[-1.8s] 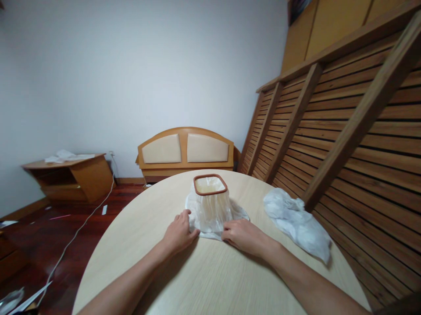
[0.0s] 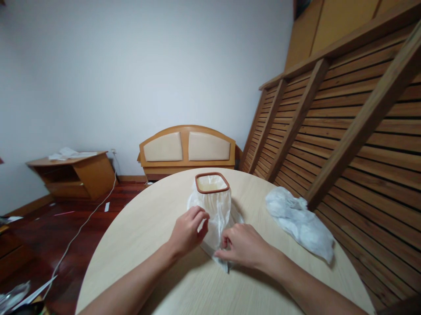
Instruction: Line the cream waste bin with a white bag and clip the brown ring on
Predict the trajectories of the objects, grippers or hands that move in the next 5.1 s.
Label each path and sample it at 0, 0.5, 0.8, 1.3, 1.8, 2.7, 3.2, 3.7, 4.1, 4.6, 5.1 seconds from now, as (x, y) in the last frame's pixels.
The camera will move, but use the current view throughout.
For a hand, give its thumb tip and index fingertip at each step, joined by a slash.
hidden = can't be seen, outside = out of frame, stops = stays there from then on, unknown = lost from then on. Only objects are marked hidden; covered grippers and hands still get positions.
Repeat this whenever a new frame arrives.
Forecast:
cream waste bin: (214, 203) (214, 203) (214, 203) (214, 203) (213, 203) (213, 197) (215, 201) (215, 201) (214, 200) (213, 200) (229, 193)
brown ring: (212, 183) (212, 183) (212, 183) (212, 183) (213, 182) (212, 182) (213, 182) (213, 181) (213, 180) (215, 181) (230, 172)
empty white plastic bag: (214, 223) (215, 217) (216, 219) (218, 228) (218, 227) (217, 224) (217, 220) (217, 217) (220, 221) (222, 229) (232, 211)
left hand: (204, 222)/(209, 219) (217, 239)/(218, 241) (221, 245)/(221, 244) (206, 214)/(194, 193) (212, 216)/(191, 192) (214, 209)/(205, 190) (212, 223)/(210, 202) (211, 222)/(205, 195) (209, 208)/(190, 185) (217, 224)/(208, 197) (220, 227)/(213, 203)
right hand: (218, 253)/(225, 251) (226, 269)/(227, 270) (228, 242)/(231, 237) (224, 215)/(231, 191) (223, 220)/(227, 194) (213, 217)/(213, 197) (220, 223)/(217, 208) (221, 225)/(217, 202) (222, 202)/(230, 175) (211, 197)/(215, 191) (227, 182)/(233, 177)

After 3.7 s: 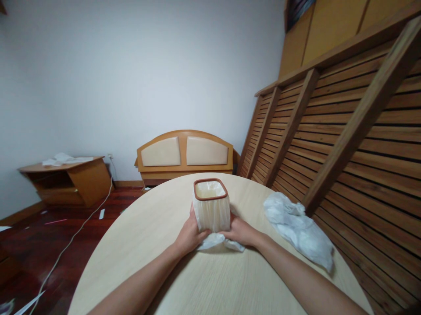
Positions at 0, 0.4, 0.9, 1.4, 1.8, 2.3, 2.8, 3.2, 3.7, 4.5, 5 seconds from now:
cream waste bin: (212, 209) (212, 208) (210, 209) (227, 201) (241, 185) (246, 187) (243, 187) (249, 188) stops
brown ring: (210, 189) (210, 188) (212, 189) (227, 179) (244, 164) (249, 170) stops
empty white plastic bag: (214, 227) (217, 231) (219, 239) (230, 220) (240, 198) (242, 197) (240, 197) (244, 199) stops
left hand: (208, 232)/(202, 203) (206, 217)/(187, 193) (214, 234)/(205, 205) (217, 237)/(211, 212) (216, 236)/(214, 223) (215, 235)/(215, 225) (215, 236)/(215, 226) (213, 240)/(214, 228) stops
right hand: (218, 235)/(214, 211) (219, 211)/(227, 183) (208, 206)/(212, 200) (224, 189)/(230, 184) (239, 173)/(246, 169) (245, 177)/(253, 173) (240, 183)/(245, 174) (218, 234)/(218, 221) (220, 246)/(219, 226) unknown

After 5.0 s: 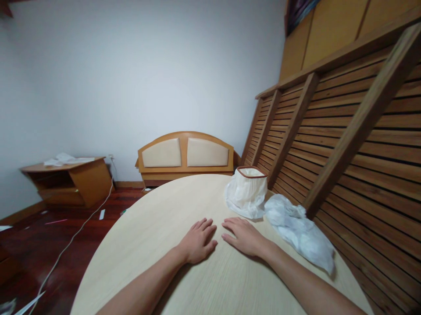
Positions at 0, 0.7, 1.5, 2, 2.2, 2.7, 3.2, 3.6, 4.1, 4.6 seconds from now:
cream waste bin: (250, 188) (241, 193) (214, 224) (212, 223) (211, 223) (209, 223) (207, 222) (202, 210) (195, 208) (200, 212)
brown ring: (251, 172) (245, 176) (210, 208) (213, 215) (214, 217) (213, 219) (215, 216) (237, 206) (251, 232) (250, 233)
empty white plastic bag: (245, 199) (239, 203) (227, 247) (219, 248) (209, 241) (208, 242) (206, 240) (205, 224) (200, 220) (205, 225)
left hand: (216, 244)/(217, 227) (216, 237)/(211, 212) (217, 236)/(201, 200) (216, 242)/(200, 199) (211, 239)/(201, 199) (211, 241)/(200, 199) (208, 241)/(198, 199) (198, 221)/(188, 195) (193, 214)/(179, 195) (198, 222)/(191, 197)
right hand: (222, 234)/(220, 224) (240, 183)/(239, 183) (209, 231)/(202, 194) (216, 244)/(201, 194) (216, 243)/(201, 194) (217, 246)/(197, 198) (216, 244)/(200, 191) (228, 224)/(220, 183) (234, 238)/(238, 214) (230, 216)/(226, 211)

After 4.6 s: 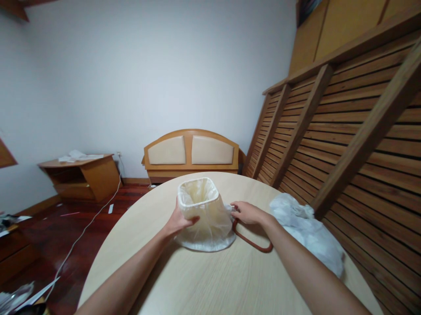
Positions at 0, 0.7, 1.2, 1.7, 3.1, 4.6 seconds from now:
cream waste bin: (201, 208) (201, 206) (204, 210) (225, 200) (235, 196) (227, 206)
empty white plastic bag: (207, 221) (209, 210) (215, 203) (207, 214) (218, 219) (219, 210)
left hand: (199, 218)/(193, 193) (199, 219)/(189, 193) (197, 210)/(190, 189) (206, 215)/(203, 200) (208, 217)/(203, 204) (181, 204)/(175, 205)
right hand: (232, 214)/(229, 208) (233, 182)/(233, 185) (235, 174)/(234, 176) (204, 222)/(202, 224) (208, 215)/(204, 195) (240, 194)/(229, 185)

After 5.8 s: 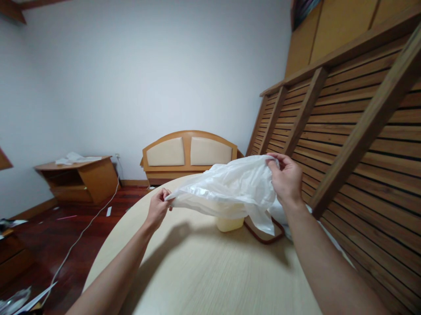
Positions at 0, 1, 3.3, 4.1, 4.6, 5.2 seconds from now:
empty white plastic bag: (227, 190) (194, 227) (140, 237) stops
white plastic bag with rubbish inside: (284, 219) (284, 219) (293, 197) (229, 274) (229, 273) (230, 269)
left hand: (178, 198)/(166, 202) (187, 203)/(191, 197) (188, 203)/(187, 197) (222, 231)/(219, 222) (216, 223)/(210, 216) (212, 220)/(214, 212)
right hand: (267, 158)/(267, 155) (199, 228)/(191, 183) (284, 173)/(284, 161) (227, 229)/(222, 223) (225, 227)/(217, 221) (227, 209)/(223, 212)

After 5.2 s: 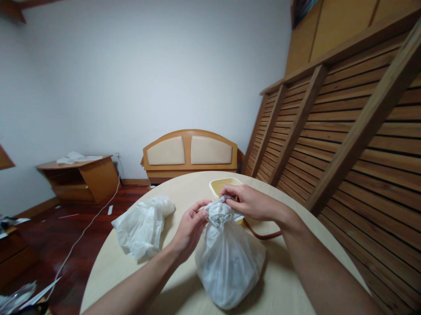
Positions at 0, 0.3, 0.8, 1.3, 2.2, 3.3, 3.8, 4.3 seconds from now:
white plastic bag with rubbish inside: (228, 259) (226, 258) (225, 260) (222, 254) (204, 249) (238, 248) (222, 229) (222, 236)
left hand: (210, 212)/(213, 205) (208, 209)/(211, 205) (216, 217)/(213, 196) (215, 220)/(206, 189) (194, 202)/(189, 181) (203, 201)/(202, 198) (171, 155)/(173, 153) (188, 161)/(180, 165)
right hand: (226, 203)/(222, 205) (225, 196)/(223, 197) (221, 189)/(220, 166) (214, 204)/(210, 179) (231, 198)/(214, 186) (256, 199)/(250, 185) (267, 166)/(264, 167) (258, 178)/(261, 181)

